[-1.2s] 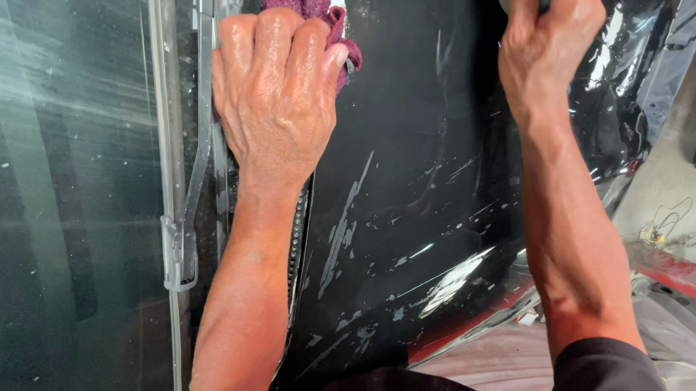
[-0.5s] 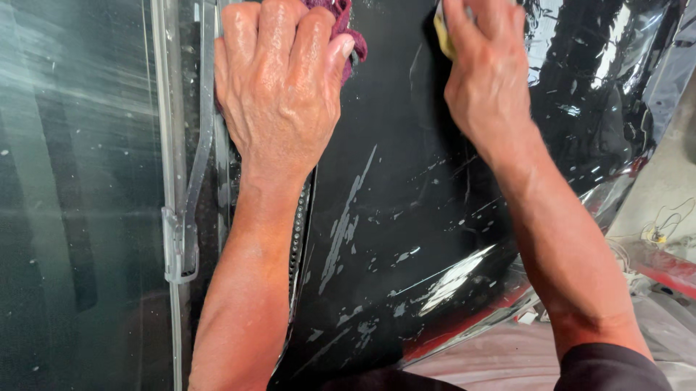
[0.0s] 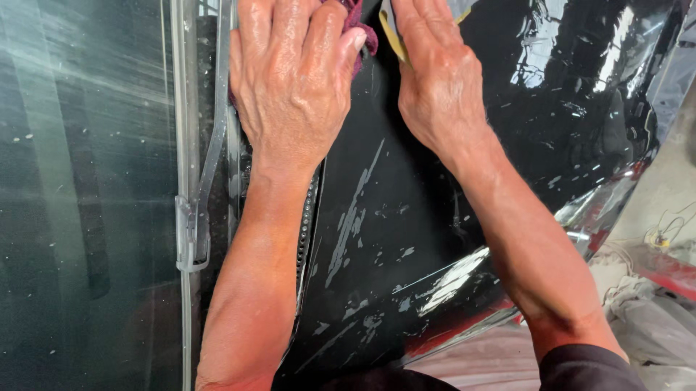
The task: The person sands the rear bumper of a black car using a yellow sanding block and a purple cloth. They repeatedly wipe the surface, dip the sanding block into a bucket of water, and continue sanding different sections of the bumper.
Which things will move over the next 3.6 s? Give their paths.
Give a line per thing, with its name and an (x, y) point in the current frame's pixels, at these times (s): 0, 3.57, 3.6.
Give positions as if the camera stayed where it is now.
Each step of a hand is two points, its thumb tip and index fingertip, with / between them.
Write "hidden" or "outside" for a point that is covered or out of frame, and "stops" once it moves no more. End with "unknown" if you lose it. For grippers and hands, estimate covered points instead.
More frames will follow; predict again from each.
purple cloth: (352, 24) (303, 24) (302, 23)
folded grey and yellow sandpaper: (419, 20) outside outside
left hand: (360, 39)/(340, 13) (304, 68)/(295, 49) (302, 67)/(293, 49)
right hand: (422, 81)/(403, 18) outside (509, 17)/outside

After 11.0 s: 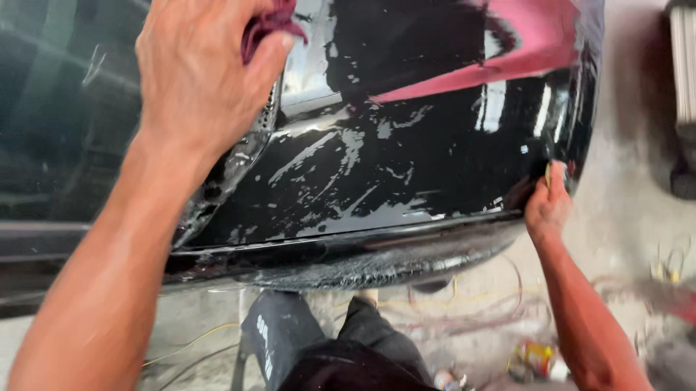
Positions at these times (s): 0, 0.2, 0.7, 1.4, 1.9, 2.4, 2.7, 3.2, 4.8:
purple cloth: (272, 24) (215, 123) (191, 172) (204, 174) (188, 176) (177, 184) (173, 189) (200, 186) hidden
folded grey and yellow sandpaper: (555, 174) (561, 161) (528, 111) (526, 44) outside outside (479, 43) (337, 76) (404, 166)
left hand: (270, 45)/(259, 21) (215, 166)/(203, 152) (200, 177)/(188, 176) (215, 184)/(201, 185) (198, 194)/(183, 195) (192, 193)/(183, 178) (189, 201)/(175, 191) (210, 188)/(195, 197) (199, 169)/(191, 181)
right hand: (547, 180)/(557, 161) (551, 168)/(552, 150) (525, 123)/(526, 100) (522, 52)/(519, 30) (319, 18)/outside (352, 6)/outside (460, 54)/(452, 33) (348, 89)/(323, 72) (412, 184)/(387, 176)

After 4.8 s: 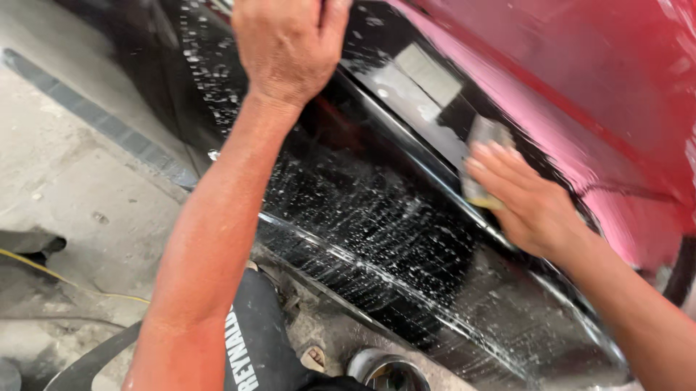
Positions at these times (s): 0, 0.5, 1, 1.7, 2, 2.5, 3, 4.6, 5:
purple cloth: hidden hidden (314, 11) outside outside (398, 49) (569, 220) (241, 69) (509, 317)
folded grey and yellow sandpaper: (487, 161) (531, 215) (397, 92) (468, 141) (378, 3) (596, 246) (640, 263) hidden (664, 287)
left hand: outside/(320, 9) outside/(322, 15) outside outside outside (469, 78)/(449, 62) (575, 269)/(566, 251) (273, 86)/(227, 45) (499, 342)/(536, 326)
right hand: (482, 193)/(465, 159) (536, 230)/(509, 200) (407, 120)/(382, 85) (421, 119)/(407, 92) (386, 46)/(368, 15) (585, 267)/(593, 245) (664, 282)/(665, 268) unknown

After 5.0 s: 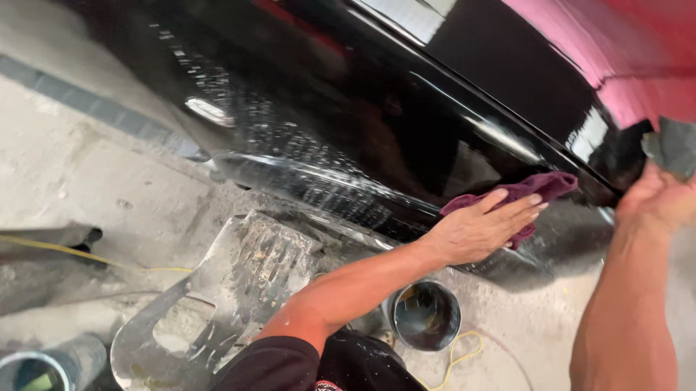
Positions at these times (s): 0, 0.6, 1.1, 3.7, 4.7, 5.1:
purple cloth: (511, 204) (510, 290) (424, 335) (349, 341) (365, 339) (373, 336)
folded grey and yellow sandpaper: (672, 147) outside (413, 385) (354, 349) (370, 348) (377, 345)
bunch of wet sandpaper sheets: hidden hidden (425, 322) (425, 322) (407, 322) (404, 307)
left hand: (505, 230)/(538, 206) (514, 317)/(529, 303) (427, 343)/(427, 331) (352, 348)/(351, 341) (370, 345)/(366, 341) (377, 343)/(373, 337)
right hand: outside outside outside/(413, 384) (382, 323)/(381, 325) (407, 328)/(403, 321) (396, 315)/(410, 312)

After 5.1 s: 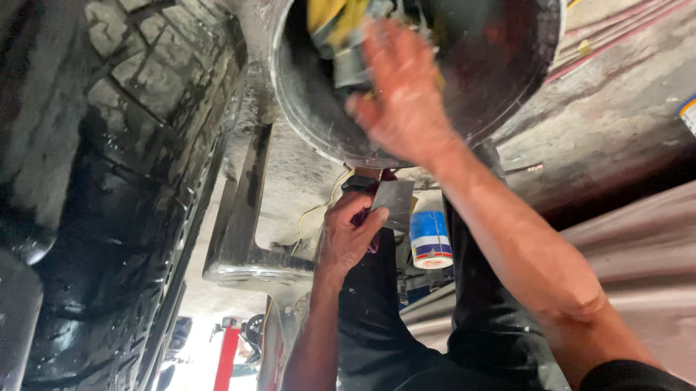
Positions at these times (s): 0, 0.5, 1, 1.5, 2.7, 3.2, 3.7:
bunch of wet sandpaper sheets: (353, 38) (357, 49) (345, 60) (351, 61) (349, 61) (364, 62) (362, 63)

